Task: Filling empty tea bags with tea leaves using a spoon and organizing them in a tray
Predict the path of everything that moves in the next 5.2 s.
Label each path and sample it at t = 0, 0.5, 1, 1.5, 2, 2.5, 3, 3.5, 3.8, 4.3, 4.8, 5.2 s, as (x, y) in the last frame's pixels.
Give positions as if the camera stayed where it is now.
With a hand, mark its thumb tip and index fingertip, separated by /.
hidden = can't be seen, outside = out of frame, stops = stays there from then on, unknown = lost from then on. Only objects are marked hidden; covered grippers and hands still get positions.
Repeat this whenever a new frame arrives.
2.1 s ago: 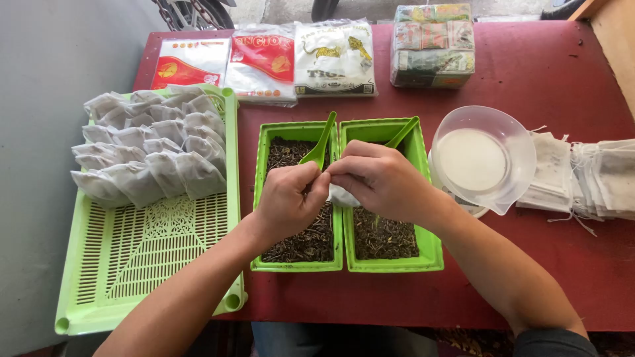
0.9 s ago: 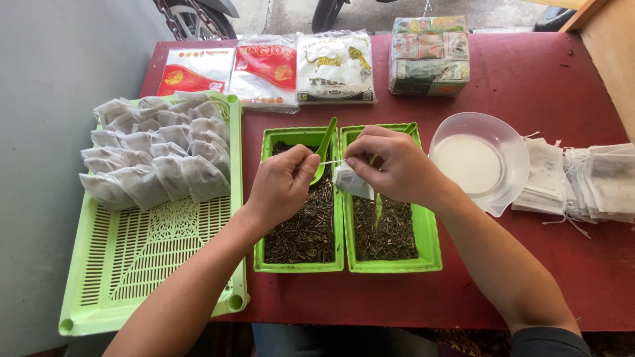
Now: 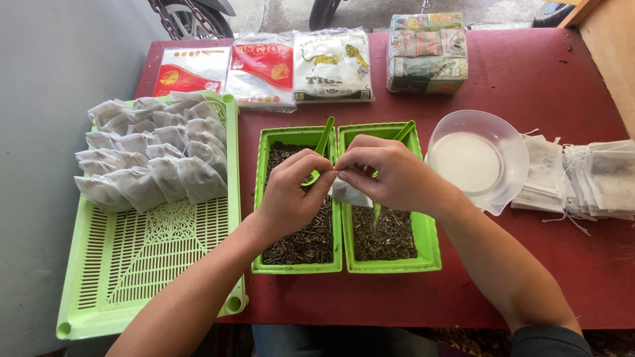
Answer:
filled white tea bag: (351, 192) (350, 194) (343, 183) (243, 182) (178, 197) (188, 193) (190, 190) (195, 184) (196, 186) (189, 187) (183, 188) (182, 188)
left hand: (335, 168)/(334, 174) (334, 170)/(334, 180) (320, 158)/(324, 165) (211, 159)/(210, 159) (146, 187)/(148, 187) (177, 201)/(175, 196) (176, 194)/(171, 192) (184, 187)/(176, 187) (176, 187)/(172, 184) (169, 187)/(169, 186) (164, 176)/(160, 180) (165, 177)/(167, 181)
right hand: (341, 174)/(338, 172) (338, 176)/(336, 179) (338, 167)/(329, 168) (223, 161)/(216, 155) (164, 185)/(163, 184) (185, 180)/(184, 179) (199, 171)/(197, 166) (198, 167)/(185, 156) (210, 171)/(198, 173) (200, 166)/(181, 155) (194, 192)/(191, 183) (174, 184)/(172, 168)

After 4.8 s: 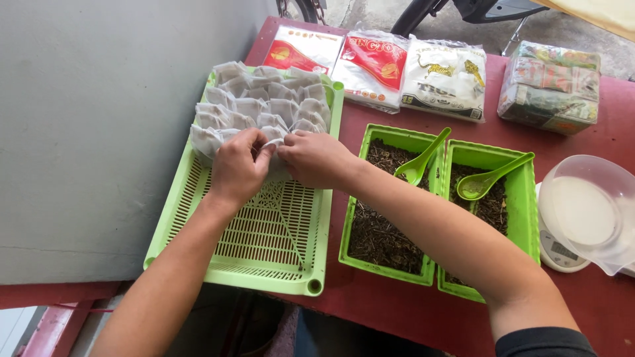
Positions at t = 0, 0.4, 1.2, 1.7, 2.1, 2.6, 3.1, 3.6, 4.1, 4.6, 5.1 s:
left hand: (273, 145)/(266, 148) (273, 146)/(273, 150) (264, 141)/(254, 143) (269, 145)/(266, 158) (262, 150)/(265, 149) (394, 178)/(393, 169) (593, 219)/(595, 220) outside outside outside outside
right hand: (289, 167)/(288, 159) (276, 155)/(280, 140) (266, 186)/(269, 175) (257, 184)/(263, 166) (288, 164)/(281, 143) (409, 175)/(402, 168) (617, 227)/(614, 203) outside outside outside outside

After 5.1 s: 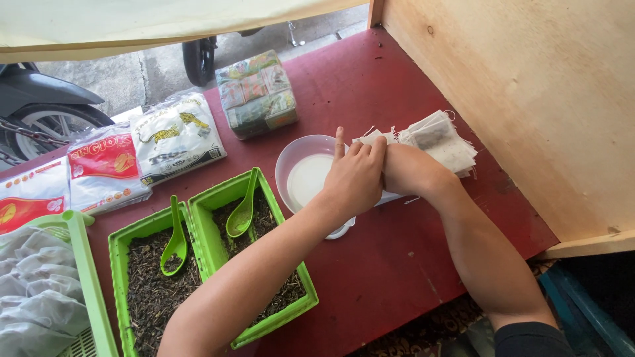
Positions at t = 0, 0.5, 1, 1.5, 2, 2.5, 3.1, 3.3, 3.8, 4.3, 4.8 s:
empty white drawstring tea bag: (375, 140) (386, 149) (324, 189) (192, 253) (192, 249) (179, 260) (189, 247) (188, 247) (188, 240) (182, 246) (184, 235)
left hand: (375, 177)/(380, 151) (373, 163)/(383, 129) (324, 166)/(318, 161) (191, 243)/(183, 218) (186, 248)/(195, 250) (198, 254)/(162, 226) (194, 253)/(195, 259) (194, 254)/(200, 264) (200, 249)/(197, 257) (192, 254)/(195, 262) (197, 264)/(160, 224)
right hand: (377, 176)/(382, 176) (388, 154)/(395, 153) (334, 171)/(330, 159) (198, 228)/(191, 229) (206, 232)/(203, 233) (197, 250)/(199, 252) (200, 257)/(208, 257) (203, 259)/(207, 257) (205, 250)/(205, 252) (203, 254)/(199, 258) (200, 247)/(209, 249)

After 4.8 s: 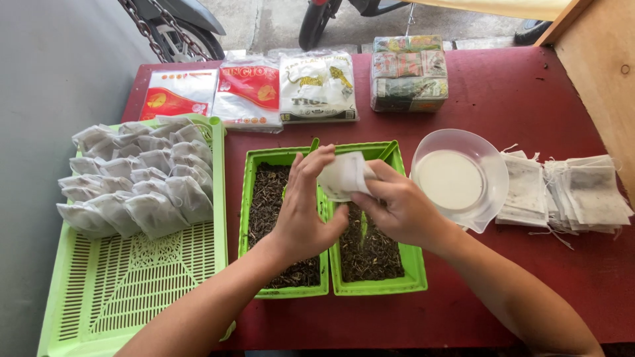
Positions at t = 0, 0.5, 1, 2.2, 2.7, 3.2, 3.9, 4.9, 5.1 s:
empty white drawstring tea bag: (344, 177) (338, 199) (334, 201) (332, 201) (329, 203) (332, 199) (327, 201) (333, 197) (335, 199)
green plastic spoon: (383, 157) (383, 157) (383, 157) (383, 157) (383, 157) (383, 157) (383, 157) (364, 177) (364, 177)
left hand: (340, 207)/(334, 158) (347, 217)/(335, 183) (345, 209)/(341, 197) (348, 202)/(343, 202) (343, 206)/(340, 194) (336, 206)/(332, 182) (344, 204)/(337, 192) (335, 200)/(332, 194) (335, 206)/(329, 196)
right hand: (353, 193)/(352, 198) (336, 228)/(345, 216) (337, 212)/(343, 205) (343, 203)/(341, 203) (341, 204)/(338, 203) (334, 220)/(328, 196) (334, 210)/(330, 206) (380, 166)/(383, 151) (388, 162)/(386, 142)

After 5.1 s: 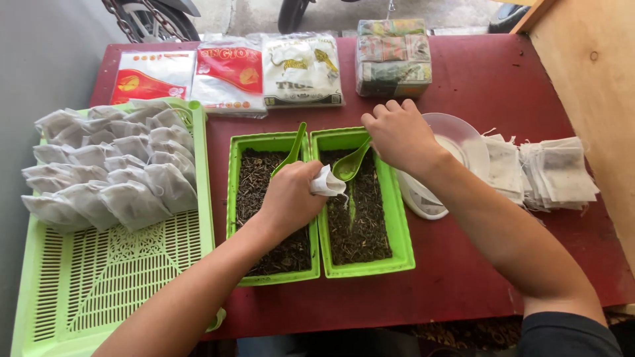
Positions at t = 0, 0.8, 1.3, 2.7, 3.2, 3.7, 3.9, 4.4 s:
green plastic spoon: (353, 161) (342, 158) (343, 145) (343, 157) (348, 174) (352, 148) (354, 164) (351, 154)
right hand: (377, 145)/(375, 125) (349, 156)/(343, 151) (355, 154)/(347, 149) (357, 167)/(343, 154) (359, 174)/(347, 172) (366, 155)/(354, 144) (371, 160)/(354, 154) (366, 157)/(351, 148)

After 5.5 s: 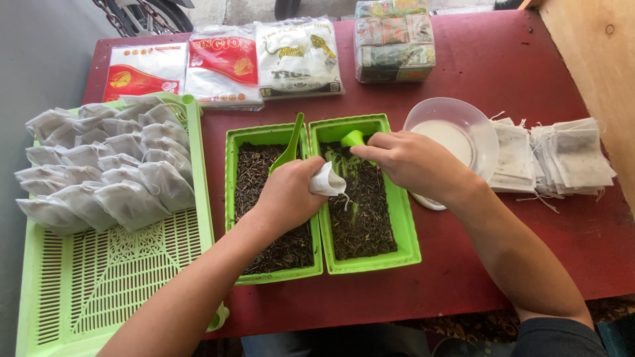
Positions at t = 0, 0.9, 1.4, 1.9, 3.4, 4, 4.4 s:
green plastic spoon: (355, 140) (368, 142) (361, 150) (353, 148) (374, 169) (370, 189) (358, 180)
right hand: (378, 157)/(362, 152) (378, 155)/(368, 147) (374, 159)/(360, 148) (367, 157)/(350, 144) (381, 169)/(376, 167) (375, 174)/(373, 181) (368, 168)/(357, 174)

